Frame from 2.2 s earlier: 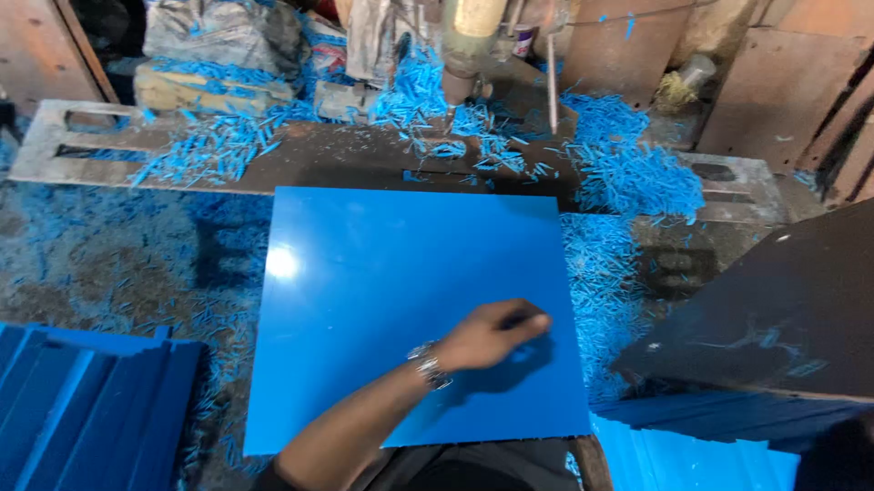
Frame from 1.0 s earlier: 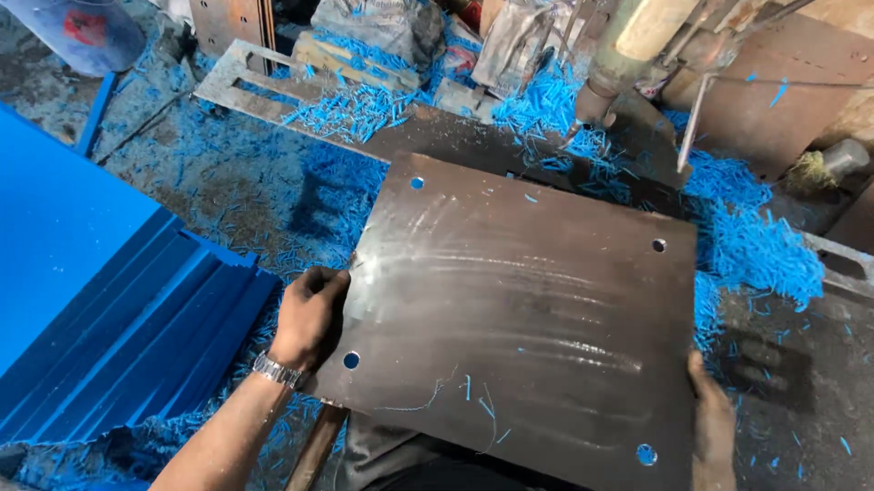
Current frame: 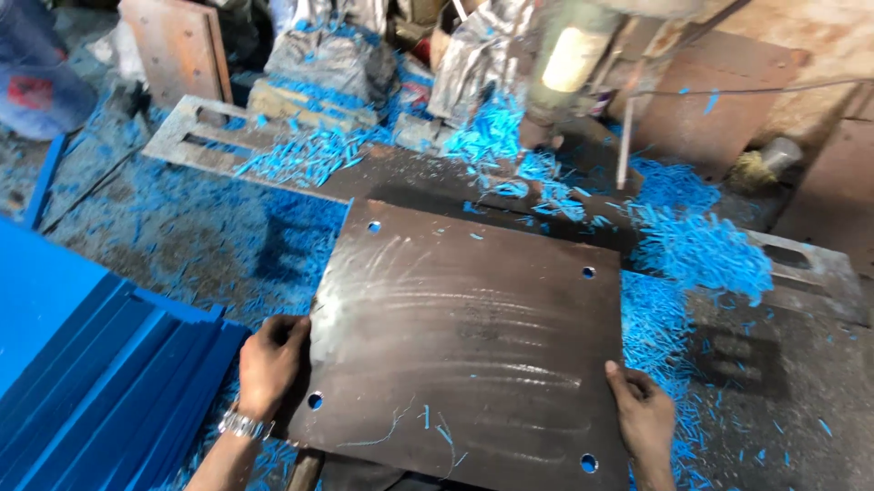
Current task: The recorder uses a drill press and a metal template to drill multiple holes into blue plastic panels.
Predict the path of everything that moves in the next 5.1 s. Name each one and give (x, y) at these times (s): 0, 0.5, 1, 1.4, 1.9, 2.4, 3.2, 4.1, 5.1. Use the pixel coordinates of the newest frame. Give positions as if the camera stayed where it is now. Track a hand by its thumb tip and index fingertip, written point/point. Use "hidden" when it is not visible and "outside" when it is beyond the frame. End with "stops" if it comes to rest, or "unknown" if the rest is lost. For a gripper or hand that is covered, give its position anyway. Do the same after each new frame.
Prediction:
dark metal template with corner holes: (464, 341) (460, 350) (451, 354) (454, 356) (454, 349) (447, 374) (453, 371) (445, 364) (447, 355)
left hand: (305, 325)/(298, 328) (302, 329)/(289, 330) (299, 331)/(282, 337) (305, 332)/(288, 344) (299, 330)/(278, 335) (307, 342)/(289, 357) (324, 328)/(308, 333) (309, 329)/(295, 338) (312, 323)/(306, 331)
right hand: (612, 370)/(613, 384) (606, 375)/(626, 384) (612, 374)/(624, 380) (610, 371)/(622, 377) (620, 394)/(634, 403) (586, 449)/(595, 455) (464, 242)/(481, 212) (589, 432)/(608, 430) (618, 303)/(645, 308)

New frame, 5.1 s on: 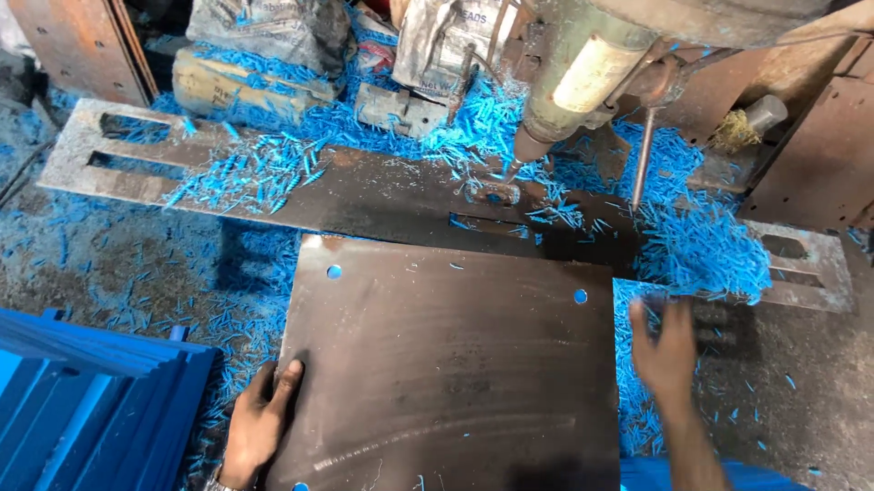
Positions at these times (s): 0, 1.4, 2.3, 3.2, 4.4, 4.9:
dark metal template with corner holes: (451, 382) (404, 319) (404, 317) (439, 312) (377, 316) (393, 310)
left hand: (296, 370)/(288, 370) (253, 355)/(262, 378) (254, 339)/(254, 353) (288, 325)/(284, 338) (225, 362)/(224, 375) (240, 350)/(238, 367)
right hand: (629, 310)/(653, 309) (558, 311)/(576, 327) (588, 337)/(587, 355) (618, 376)/(610, 382) (553, 241)/(553, 225) (629, 286)/(637, 299)

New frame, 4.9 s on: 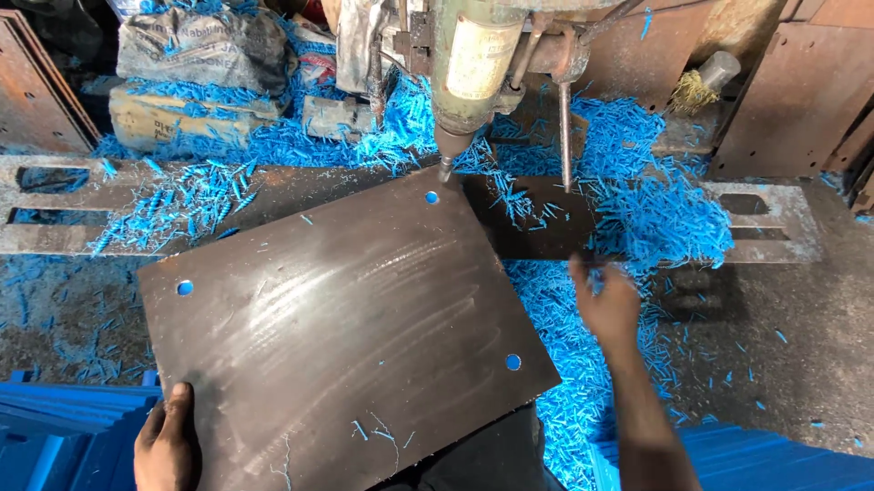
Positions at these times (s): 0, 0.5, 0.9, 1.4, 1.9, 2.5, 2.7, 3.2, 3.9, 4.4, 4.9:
dark metal template with corner holes: (345, 325) (362, 317) (357, 318) (370, 325) stops
drill press feed handle: (565, 125) (565, 125) (565, 125) (565, 125) (565, 125) (565, 125) (565, 125) (565, 125) (644, 69) (627, 154) (603, 157)
left hand: (180, 390)/(186, 407) (204, 375)/(210, 388) (209, 376)/(181, 389) (414, 231)/(372, 187) (425, 215)/(379, 183) (426, 216)/(379, 181) (424, 214)/(378, 182) (431, 228)/(384, 181) stops
right hand: (572, 268)/(586, 279) (553, 343)/(558, 366) (544, 334)/(561, 346) (532, 339)/(557, 335) (547, 333)/(555, 336) (543, 334)/(555, 338) (542, 333)/(555, 335) (739, 121)/(735, 135) (757, 42)/(764, 57) (652, 203)/(666, 188) (613, 232)/(626, 226)

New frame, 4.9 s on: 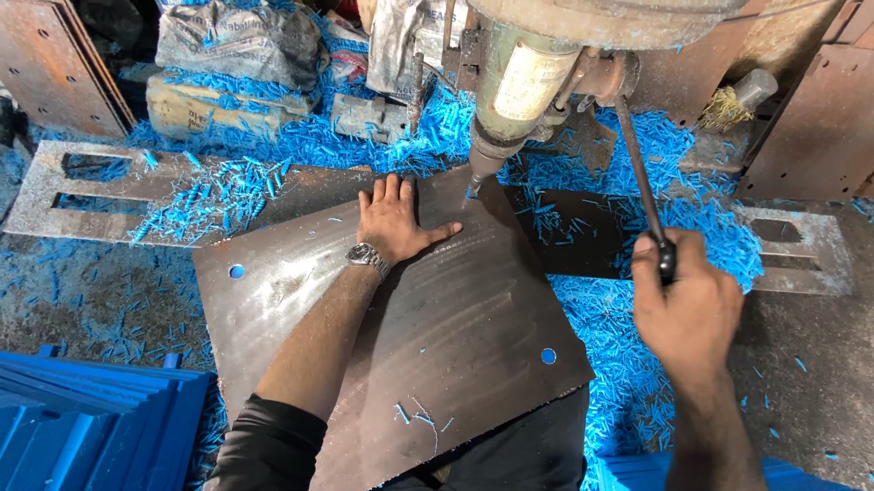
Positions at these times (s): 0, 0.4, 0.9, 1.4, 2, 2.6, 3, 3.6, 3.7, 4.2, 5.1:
drill press feed handle: (639, 170) (633, 170) (633, 173) (630, 177) (621, 170) (621, 155) (615, 151) (613, 154) (611, 154) (605, 153) (597, 155)
right hand: (646, 247)/(659, 242) (638, 249)/(650, 244) (633, 247)/(643, 248) (626, 248)/(637, 249) (612, 241)/(637, 262) (607, 205)/(608, 240) (604, 204)/(602, 235) (597, 205)/(594, 233) (594, 201)/(590, 231) (588, 196)/(580, 228) (578, 189)/(565, 221)

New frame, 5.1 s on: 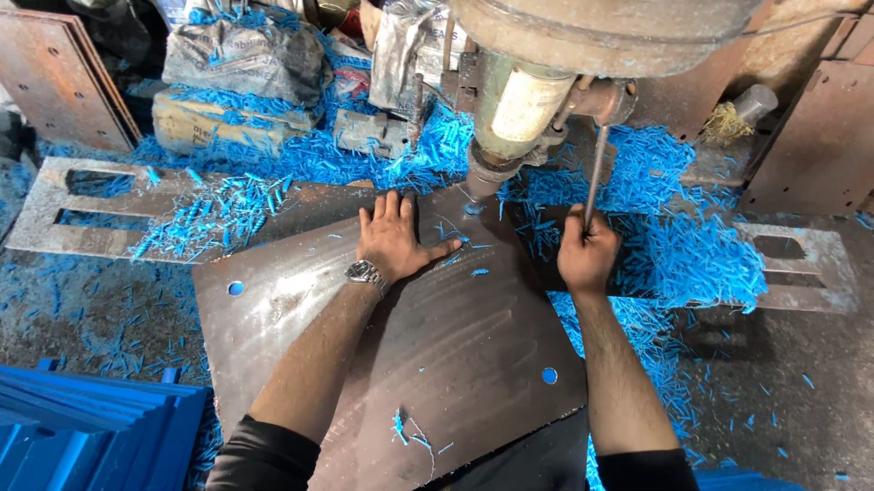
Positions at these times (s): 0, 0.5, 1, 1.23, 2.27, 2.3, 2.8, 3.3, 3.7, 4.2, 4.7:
drill press feed handle: (597, 173) (593, 172) (592, 172) (591, 167) (586, 162) (585, 161) (583, 159) (579, 156) (578, 151) (581, 146) (582, 144)
right hand: (577, 207)/(565, 239) (568, 216)/(560, 240) (566, 211)/(557, 233) (563, 204)/(556, 226) (560, 184)/(549, 209) (560, 185)/(549, 211) (559, 178)/(553, 206) (559, 170)/(553, 193) (563, 164)/(557, 179) (563, 166)/(572, 157) (576, 139)/(564, 139)

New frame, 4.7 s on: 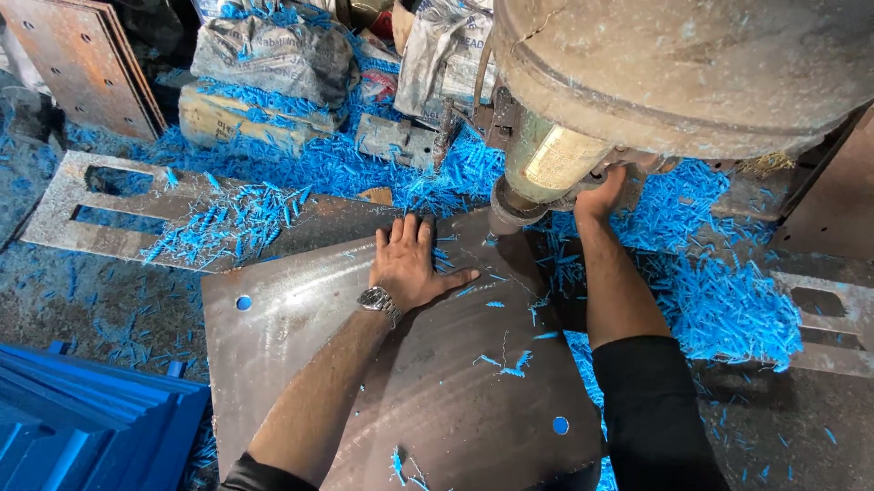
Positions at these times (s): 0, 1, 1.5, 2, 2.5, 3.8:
dark metal template with corner holes: (400, 375) (407, 377) (411, 372) (413, 371) (406, 370) (384, 433)
drill press feed handle: (615, 164) (604, 178) (608, 177) (617, 175) (734, 157) (644, 221)
left hand: (473, 277)/(428, 219) (478, 278)/(430, 220) (480, 280)/(434, 221) (478, 274)/(433, 218) (479, 275)/(427, 217) outside
right hand: (610, 160)/(597, 159) (621, 140)/(590, 128) (590, 130)/(588, 139) (574, 193)/(587, 216) outside/(867, 206) (523, 298)/(544, 281)

